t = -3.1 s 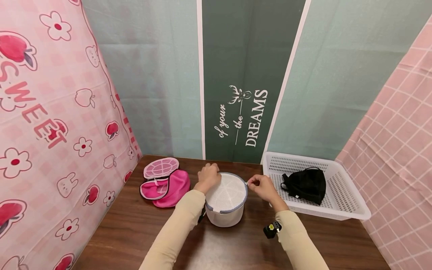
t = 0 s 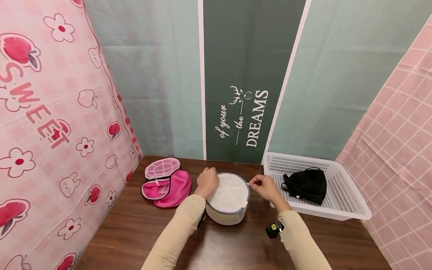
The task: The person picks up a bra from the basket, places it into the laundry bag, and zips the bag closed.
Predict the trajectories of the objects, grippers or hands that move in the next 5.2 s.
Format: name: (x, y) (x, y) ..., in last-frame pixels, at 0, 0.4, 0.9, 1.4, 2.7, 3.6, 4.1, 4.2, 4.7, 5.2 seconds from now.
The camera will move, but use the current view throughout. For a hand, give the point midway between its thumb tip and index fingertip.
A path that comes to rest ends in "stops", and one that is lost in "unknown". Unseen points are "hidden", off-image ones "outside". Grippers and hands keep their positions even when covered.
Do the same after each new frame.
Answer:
white mesh laundry bag: (227, 199) (229, 199) (230, 201) (230, 201) (239, 200) stops
left hand: (220, 177) (232, 174) (242, 178) (241, 178) (234, 175) (234, 178) (230, 181) (227, 183) (220, 186) (214, 189)
right hand: (256, 186) (255, 186) (253, 185) (253, 185) (262, 181) (264, 181) (266, 178) (266, 179) (274, 185) (284, 180)

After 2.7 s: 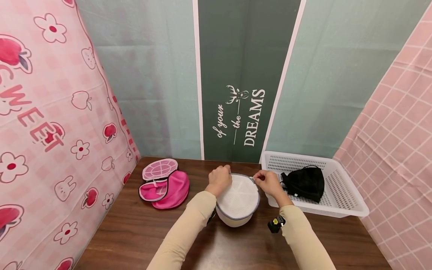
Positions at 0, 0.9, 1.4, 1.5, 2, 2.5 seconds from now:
left hand: (232, 175) (232, 178) (228, 181) (225, 183) (218, 186) (212, 190)
right hand: (260, 180) (263, 180) (264, 177) (264, 179) (272, 184) (282, 179)

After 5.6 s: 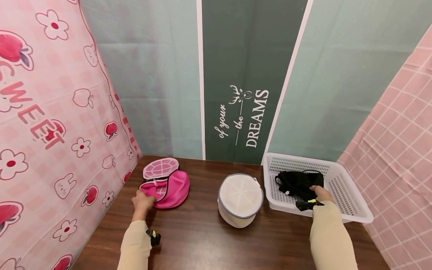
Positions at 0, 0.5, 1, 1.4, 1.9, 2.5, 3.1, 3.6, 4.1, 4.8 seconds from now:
left hand: (148, 198) (153, 194) (156, 191) stops

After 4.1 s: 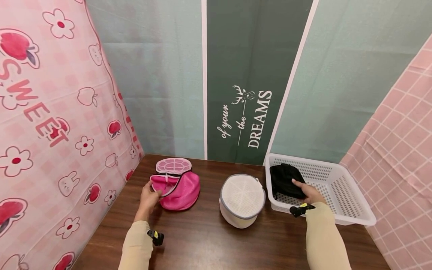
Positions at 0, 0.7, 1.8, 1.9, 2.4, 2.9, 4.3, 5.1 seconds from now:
pink mesh laundry bag: (176, 187) (177, 187) (182, 189) (182, 189) (182, 189) (182, 190) (184, 192) (185, 192)
black bra: (287, 181) (290, 180) (293, 174) (293, 174) (295, 170) (291, 165) (264, 155) (241, 155)
left hand: (158, 188) (159, 188) (163, 187) (163, 187) (163, 183) (166, 182) (168, 184) (170, 185)
right hand: (300, 186) (307, 186) (312, 183) (311, 181) (311, 178) (307, 172) (278, 163) (256, 161)

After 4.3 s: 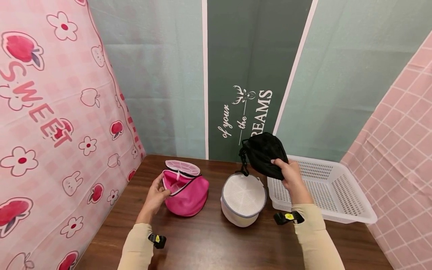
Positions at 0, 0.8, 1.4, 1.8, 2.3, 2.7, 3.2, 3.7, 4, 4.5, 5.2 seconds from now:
pink mesh laundry bag: (186, 191) (187, 191) (188, 192) (189, 193) (190, 196) (190, 197) stops
black bra: (265, 154) (242, 154) (226, 154) (214, 156) (201, 161) (194, 160) (193, 166) (192, 170) (192, 171) (190, 178) (185, 185)
left hand: (170, 184) (172, 184) (174, 185) (175, 185) (176, 184) stops
right hand: (279, 161) (257, 160) (240, 159) (228, 162) (214, 166) (207, 165) (207, 169) (208, 171) (209, 171) (204, 172) (196, 179)

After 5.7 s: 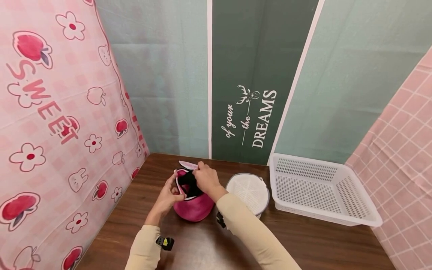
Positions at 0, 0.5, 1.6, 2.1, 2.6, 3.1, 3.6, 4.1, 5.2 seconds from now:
right hand: (199, 177) (199, 176) (193, 184) (192, 195) (193, 199) (194, 198) (199, 194) (213, 178) (214, 177)

